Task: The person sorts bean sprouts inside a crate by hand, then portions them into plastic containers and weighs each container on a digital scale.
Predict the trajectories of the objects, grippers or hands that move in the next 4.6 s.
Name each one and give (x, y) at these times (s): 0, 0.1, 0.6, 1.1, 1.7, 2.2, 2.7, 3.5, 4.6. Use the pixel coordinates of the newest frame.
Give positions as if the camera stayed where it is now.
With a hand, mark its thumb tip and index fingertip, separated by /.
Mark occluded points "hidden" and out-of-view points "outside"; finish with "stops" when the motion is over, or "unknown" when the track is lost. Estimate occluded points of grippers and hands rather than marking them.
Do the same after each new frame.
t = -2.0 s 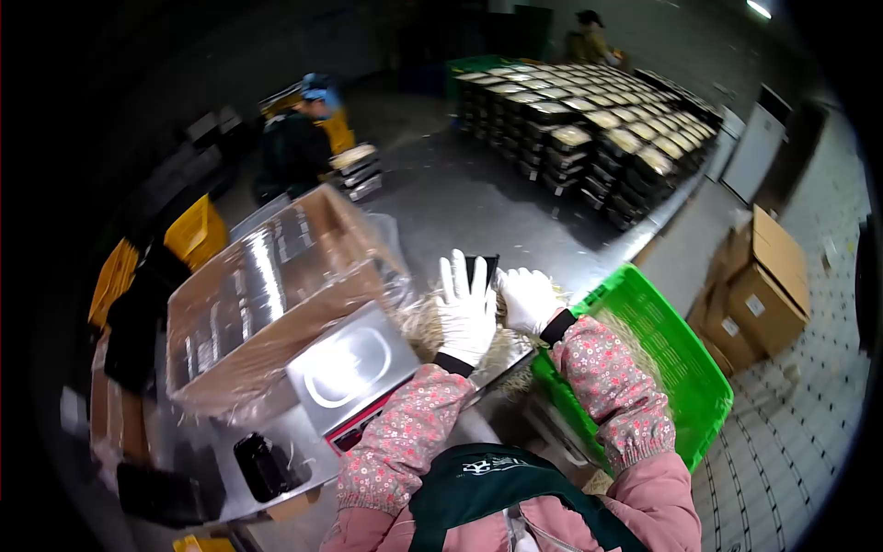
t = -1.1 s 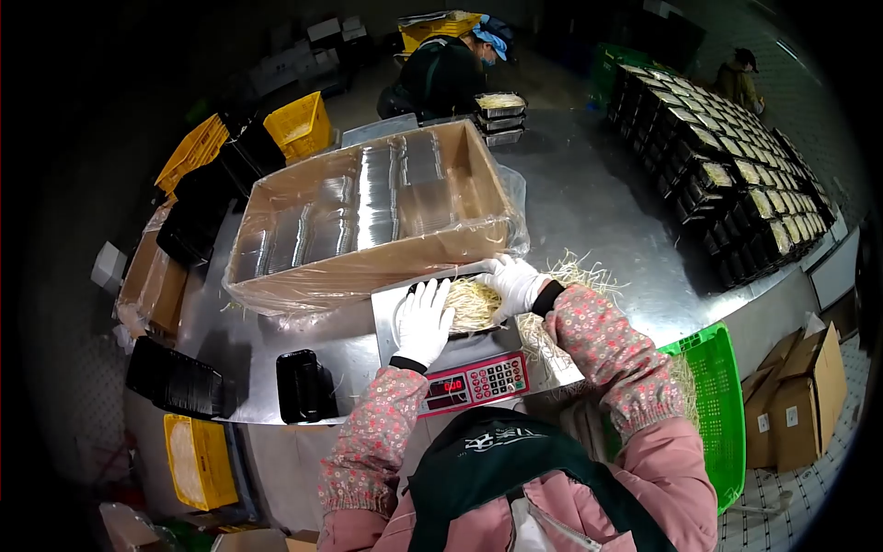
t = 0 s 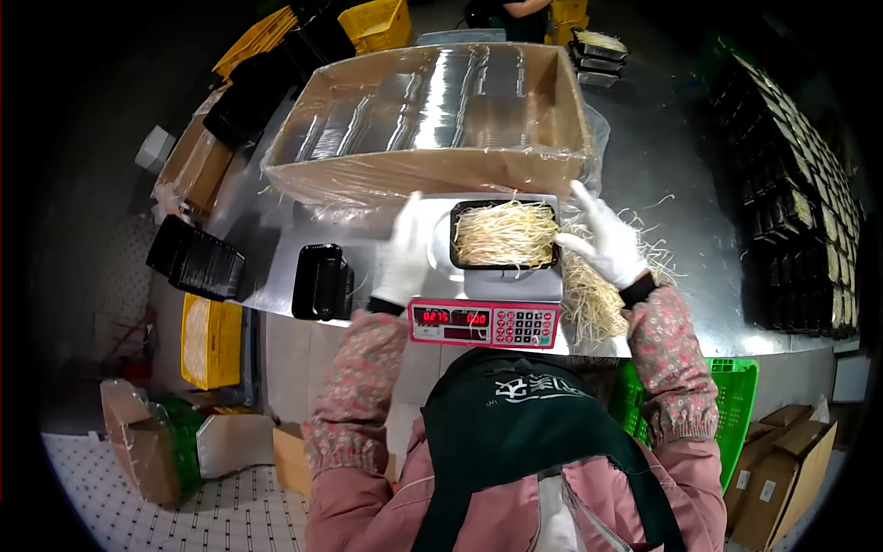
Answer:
black plastic tray filled with sprouts: (505, 235) (495, 235) (509, 236) (503, 237) (503, 237) (507, 235) (502, 238) (507, 229) (534, 225)
left hand: (425, 225)/(415, 197) (470, 229)/(463, 199) (481, 237)/(478, 209) (419, 272)/(388, 218) (464, 282)/(445, 208) (512, 258)/(500, 209) (457, 277)/(422, 217) (510, 250)/(504, 216) (430, 197)/(444, 181)
right hand: (560, 241)/(577, 189) (517, 238)/(533, 194) (582, 198)/(591, 205) (651, 221)/(651, 230) (599, 238)/(627, 191) (573, 229)/(579, 227) (529, 239)/(521, 209) (495, 229)/(508, 217) (593, 178)/(583, 165)

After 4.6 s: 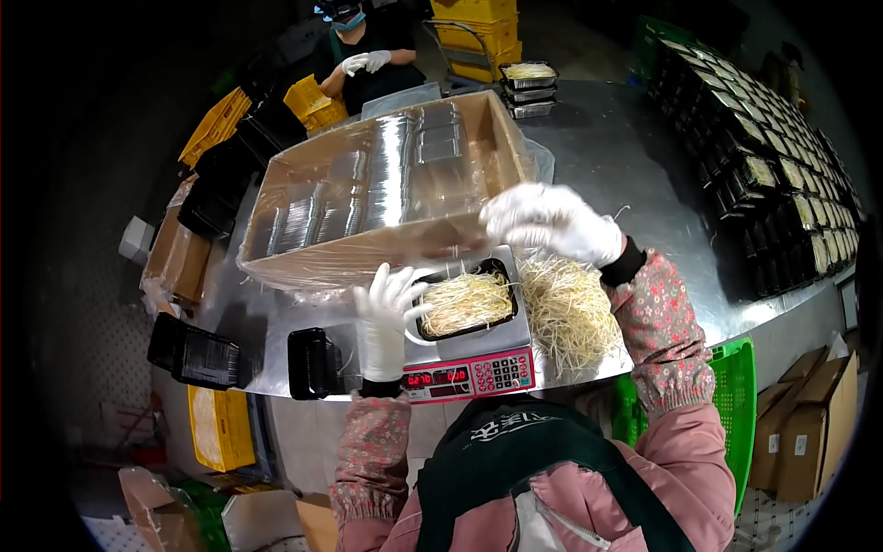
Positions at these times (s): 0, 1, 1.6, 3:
black plastic tray filled with sprouts: (464, 301) (461, 303) (463, 303) (539, 328)
clear plastic lid: hidden (462, 294) (461, 295) (527, 324)
left hand: (378, 287)/(392, 264) (362, 321)/(360, 301) (422, 295)/(414, 278) (476, 316)/(471, 305)
right hand: (511, 244)/(499, 234) (479, 323)/(478, 319) (503, 265)/(499, 254) (577, 319)/(573, 303)

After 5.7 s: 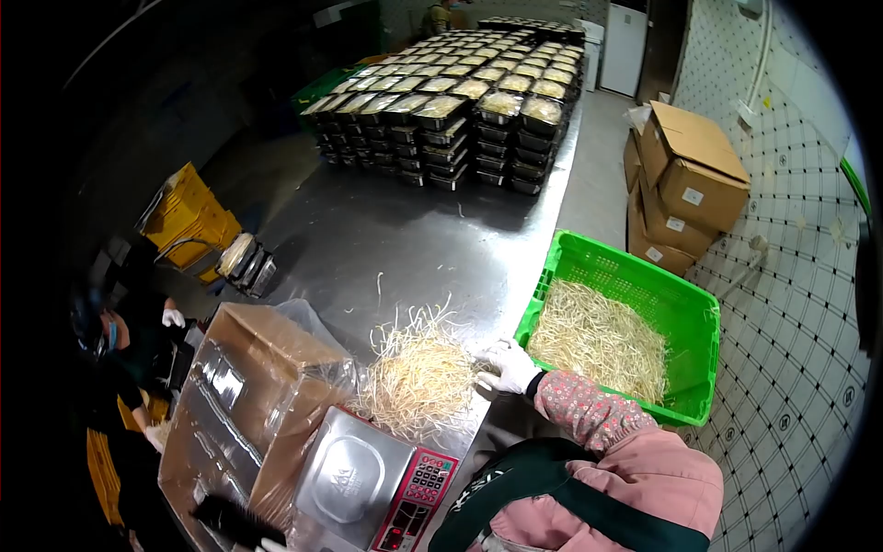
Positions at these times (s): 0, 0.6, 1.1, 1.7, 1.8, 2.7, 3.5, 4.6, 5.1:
black plastic tray: (237, 523) (451, 317) stops
handful of bean sprouts: hidden hidden hidden hidden hidden (594, 343) (614, 316) (604, 327) (601, 328)
left hand: (262, 539)/(261, 545) (456, 346)/(456, 335) (585, 332)/(581, 318) (617, 371)/(614, 365) (614, 367)/(611, 362) (584, 355)/(561, 368) (614, 318)/(613, 315) (599, 322)/(593, 319) (598, 319)/(587, 311)
right hand: (480, 377)/(475, 355) (621, 360)/(615, 350) (673, 325)/(680, 314) (638, 347)/(660, 349) (636, 349)/(650, 357) (609, 318)/(622, 308) (626, 332)/(620, 318) (612, 341)/(618, 333) (614, 327)/(611, 322)

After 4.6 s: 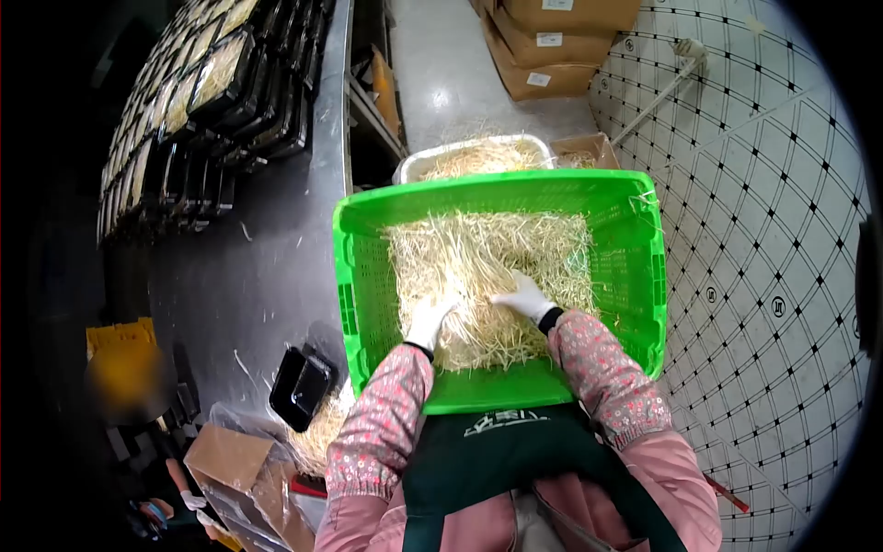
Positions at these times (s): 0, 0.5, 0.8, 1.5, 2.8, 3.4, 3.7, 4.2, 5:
handful of bean sprouts: (472, 287) (467, 293) (464, 278) (467, 292) (480, 300) (481, 316) (468, 308) (466, 316) (456, 302)
left hand: (454, 300)/(449, 290) (454, 288)/(440, 272) (447, 289)/(445, 286) (455, 280)/(433, 261) (467, 336)/(459, 268) (465, 333)/(461, 304) (455, 347)/(435, 300) (349, 363)/(344, 345) (294, 406)/(293, 405)
right hand: (493, 297)/(503, 269) (483, 288)/(482, 268) (462, 294)/(473, 274) (460, 269)/(467, 233) (508, 329)/(490, 260) (552, 265)/(544, 255) (498, 300)/(484, 277) (472, 361)/(451, 302) (483, 318)/(470, 266)

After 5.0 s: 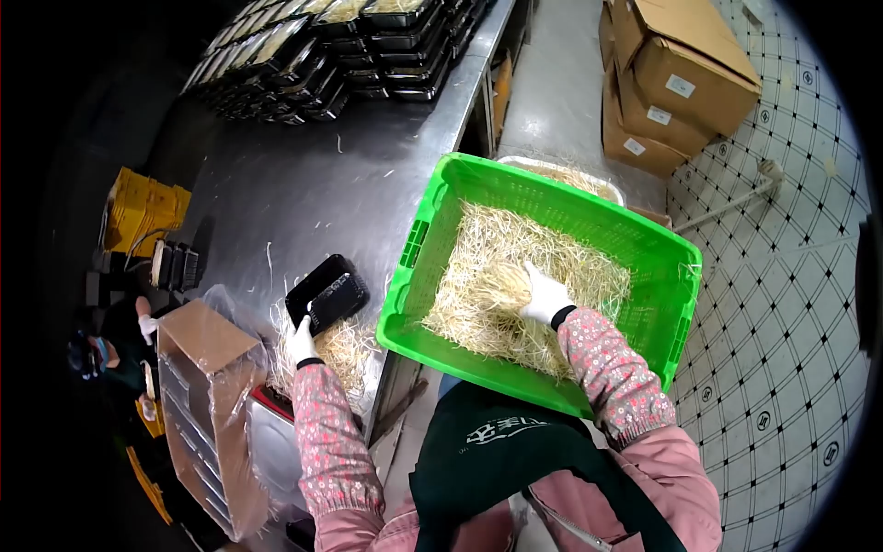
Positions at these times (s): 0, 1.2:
black plastic tray: (327, 294) (254, 459)
handful of bean sprouts: (505, 287) (255, 463)
left hand: (303, 315)/(301, 316) (264, 459)/(253, 451)
right hand: (522, 310)/(530, 262) (260, 460)/(247, 458)

